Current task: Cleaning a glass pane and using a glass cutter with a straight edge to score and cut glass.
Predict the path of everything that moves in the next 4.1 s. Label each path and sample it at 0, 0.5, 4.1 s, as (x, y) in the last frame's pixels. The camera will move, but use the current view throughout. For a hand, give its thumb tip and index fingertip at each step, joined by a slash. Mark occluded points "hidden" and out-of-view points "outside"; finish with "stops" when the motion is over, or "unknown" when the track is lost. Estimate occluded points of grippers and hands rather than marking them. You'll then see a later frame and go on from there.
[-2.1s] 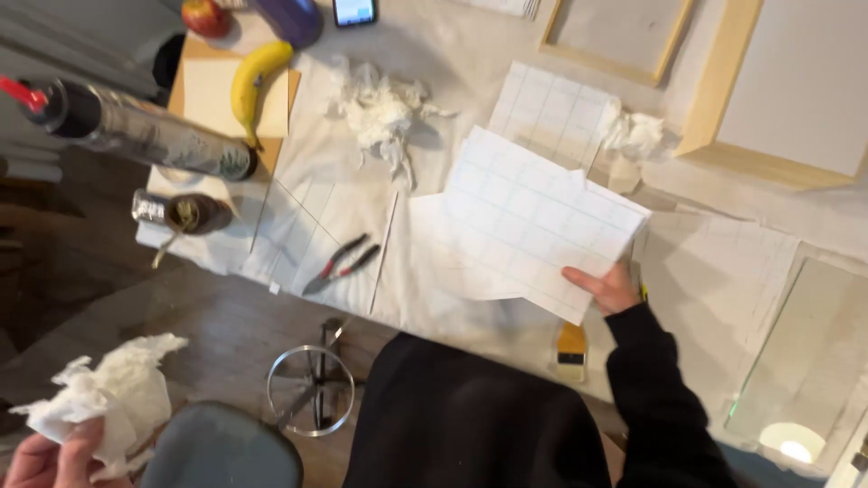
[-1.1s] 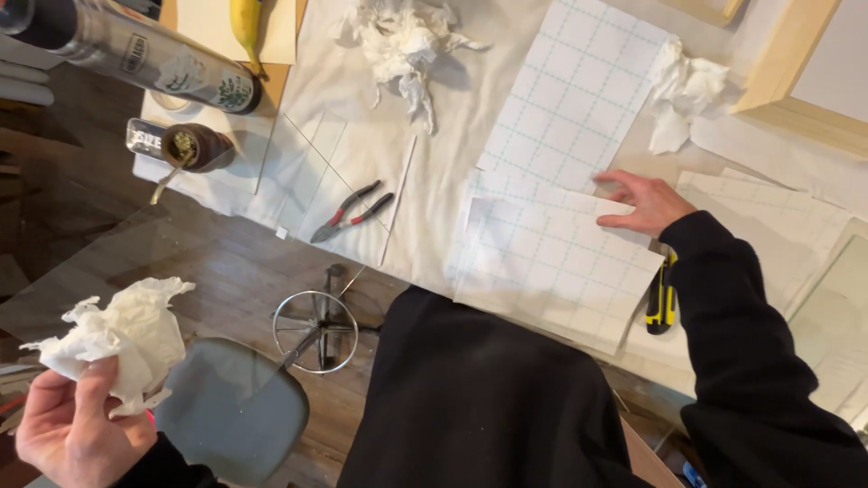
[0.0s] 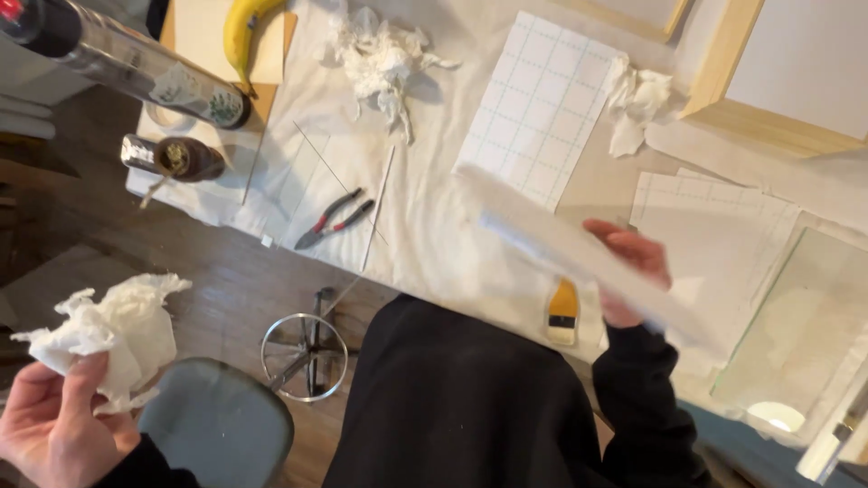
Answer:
bunch of grid-backed sheets: (576, 255) (595, 264) (415, 336)
right hand: (602, 268)/(616, 238) (618, 202)/(627, 182) (463, 351)/(451, 344)

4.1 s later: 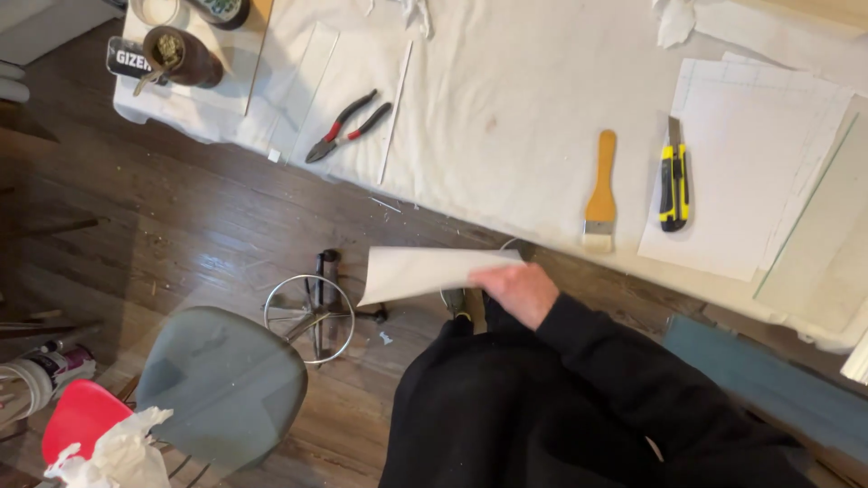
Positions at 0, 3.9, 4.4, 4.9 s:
right hand: (487, 284)/(474, 278) (640, 189)/(681, 178) (706, 259)/(776, 255) (738, 262)/(775, 261)

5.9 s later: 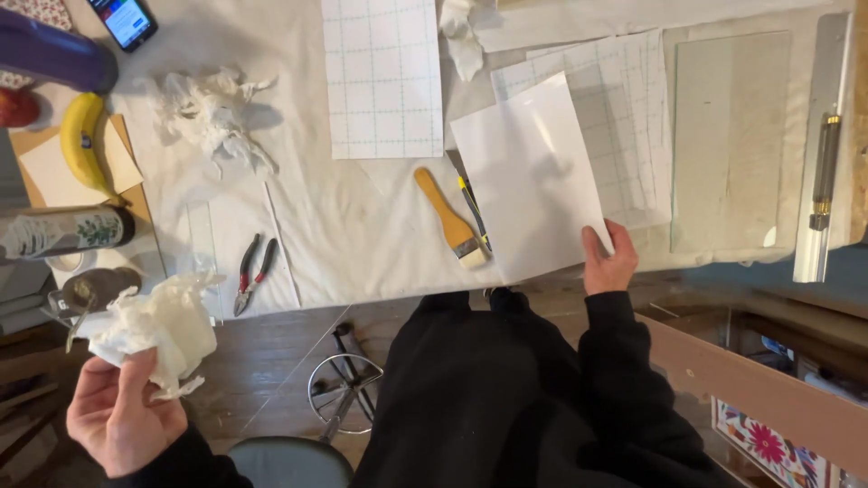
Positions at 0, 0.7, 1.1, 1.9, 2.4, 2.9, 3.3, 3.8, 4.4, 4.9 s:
crumpled white paper towel: (156, 329) (138, 393) (102, 417) (250, 247) (400, 211) (474, 211) (475, 225) (428, 253) (319, 353) (314, 350)
clear glass pane: (244, 278) (216, 316) (182, 331) (330, 243) (476, 217) (544, 218) (546, 229) (497, 258) (388, 318) (384, 313)
glossy white sheet with grid backing: (532, 179) (561, 160) (561, 160) (581, 181) (844, 232) (867, 282) (848, 279) (824, 191) (655, 106) (656, 114)
yellow and black utility knife: (471, 203) (471, 203) (413, 202) (382, 236) stops
left hand: (144, 356)/(133, 357) (122, 418)/(113, 416) (91, 440)/(81, 437) (225, 268)/(222, 266) (382, 222)/(377, 217) (460, 213)/(456, 209) (462, 232)/(459, 226) (411, 266)/(408, 251) (307, 378)/(300, 359) (302, 372)/(295, 352)
right hand: (585, 233)/(598, 225) (528, 221)/(549, 197) (414, 228)/(423, 205) (573, 282)/(562, 253) outside outside outside outside (717, 103)/(741, 81) (548, 170)/(553, 170)

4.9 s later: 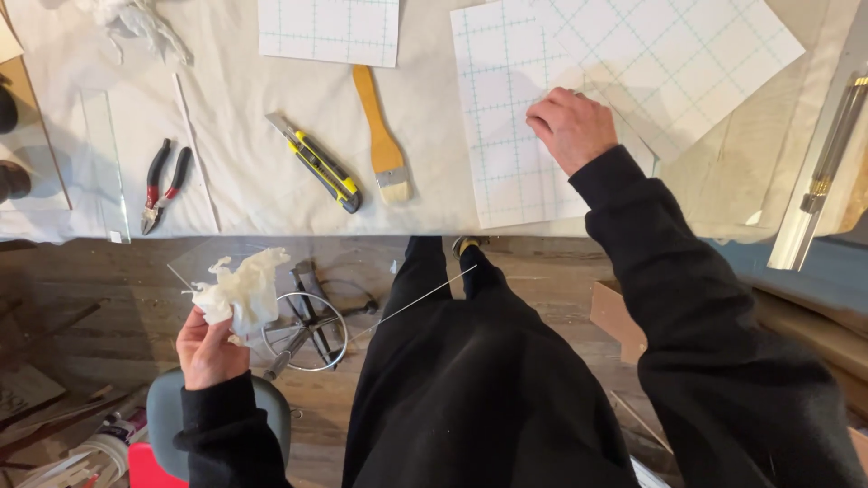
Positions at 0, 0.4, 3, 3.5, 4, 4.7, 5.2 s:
crumpled white paper towel: (244, 289) (265, 253) (428, 147) (417, 148) (285, 137) (347, 38) (321, 22)
clear glass pane: (330, 258) (362, 233) (550, 153) (542, 159) (424, 136) stops
glossy white sheet with grid backing: (671, 57) (671, 57) hidden hidden hidden (532, 157) (530, 139)
left hand: (227, 310)/(221, 288) (254, 274)/(249, 254) (438, 147)/(429, 140) (416, 150)/(407, 147) (293, 142)/(289, 130) (375, 65)/(369, 40) (556, 214)/(582, 115)
right hand: (531, 116)/(537, 116) (571, 288)/(570, 281) unknown

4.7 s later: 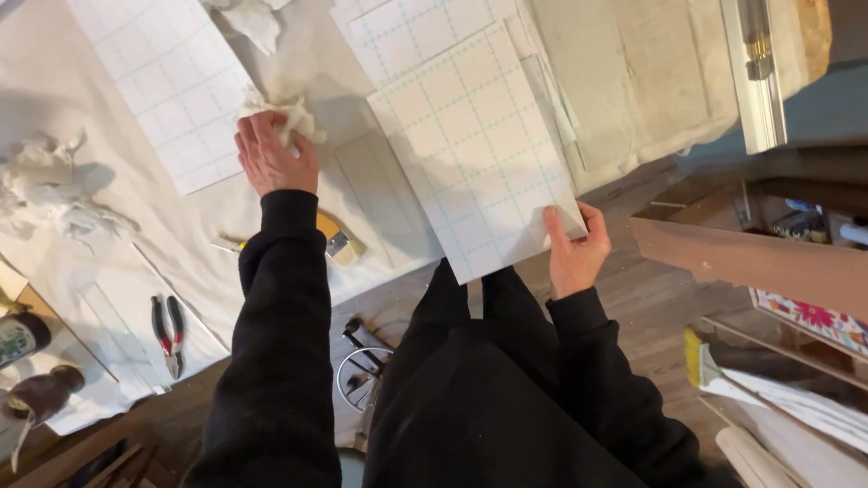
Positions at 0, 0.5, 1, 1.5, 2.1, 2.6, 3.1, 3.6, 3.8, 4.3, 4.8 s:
crumpled white paper towel: (281, 118) (261, 115) stops
glossy white sheet with grid backing: (475, 152) (464, 136) (468, 134) (473, 140) (487, 133) (479, 129) stops
brass-tipped glass cutter: (754, 33) (754, 33) (754, 33) (754, 33) (754, 33) outside outside outside (856, 110) (849, 193) (653, 263)
aluminium straight edge: (754, 70) (754, 70) (754, 70) (754, 70) (754, 70) (754, 70) (754, 70) (754, 70) (827, 14) outside (605, 130)
left hand: (300, 136)/(282, 119) (531, 192)/(506, 89) (538, 190)/(505, 88) (539, 191)/(508, 89) (545, 190)/(516, 90) (545, 189)/(518, 87) (544, 183)/(518, 82) (544, 176)/(521, 80) (541, 175)/(521, 83) (531, 170)/(513, 84) (533, 157)/(510, 74)
right hand: (555, 208)/(567, 204) (543, 206)/(567, 212) (549, 204)/(566, 208) (552, 205)/(567, 209) (576, 208)/(592, 211) (775, 22)/(796, 1) (845, 0)/outside (816, 114)/(812, 110) (799, 123)/(791, 120) (789, 188)/(769, 169) (613, 266)/(615, 246)

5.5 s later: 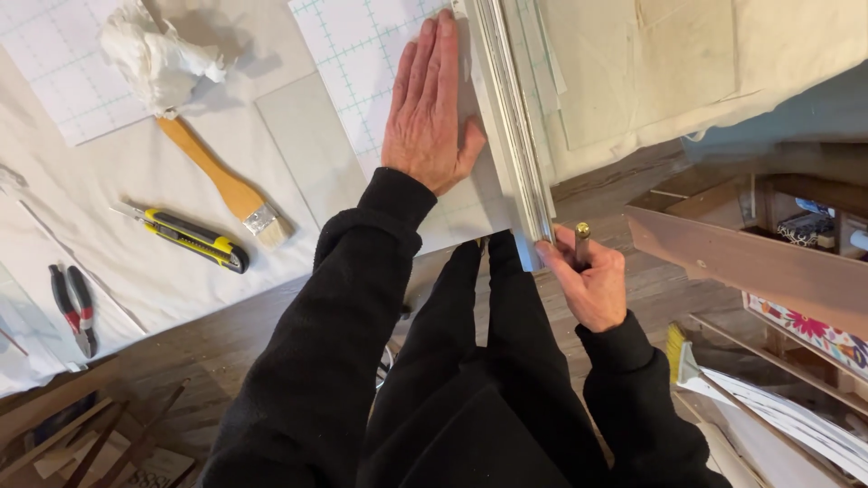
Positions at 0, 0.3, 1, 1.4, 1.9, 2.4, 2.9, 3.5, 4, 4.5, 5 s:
aluminium straight edge: (511, 129) (513, 130) (516, 124) (518, 120) (497, 113) (479, 85) (486, 79) (490, 93) stops
left hand: (467, 119)/(440, 29) (484, 117)/(463, 27) (513, 135)/(483, 35) (515, 136)/(480, 38) (512, 149)/(476, 51) (514, 152)/(479, 54) (507, 144)/(479, 56) (508, 147)/(486, 63) (513, 156)/(483, 61) (519, 167)/(488, 58) (521, 168)/(489, 59)
right hand: (543, 247)/(547, 226) (543, 245)/(547, 225) (547, 236)/(550, 216) (548, 237)/(553, 214) (548, 240)/(552, 218) (548, 250)/(555, 227) (547, 251)/(555, 228) (543, 247)/(548, 223) (537, 242)/(542, 219) (537, 240)/(542, 215) (580, 245)/(580, 247)

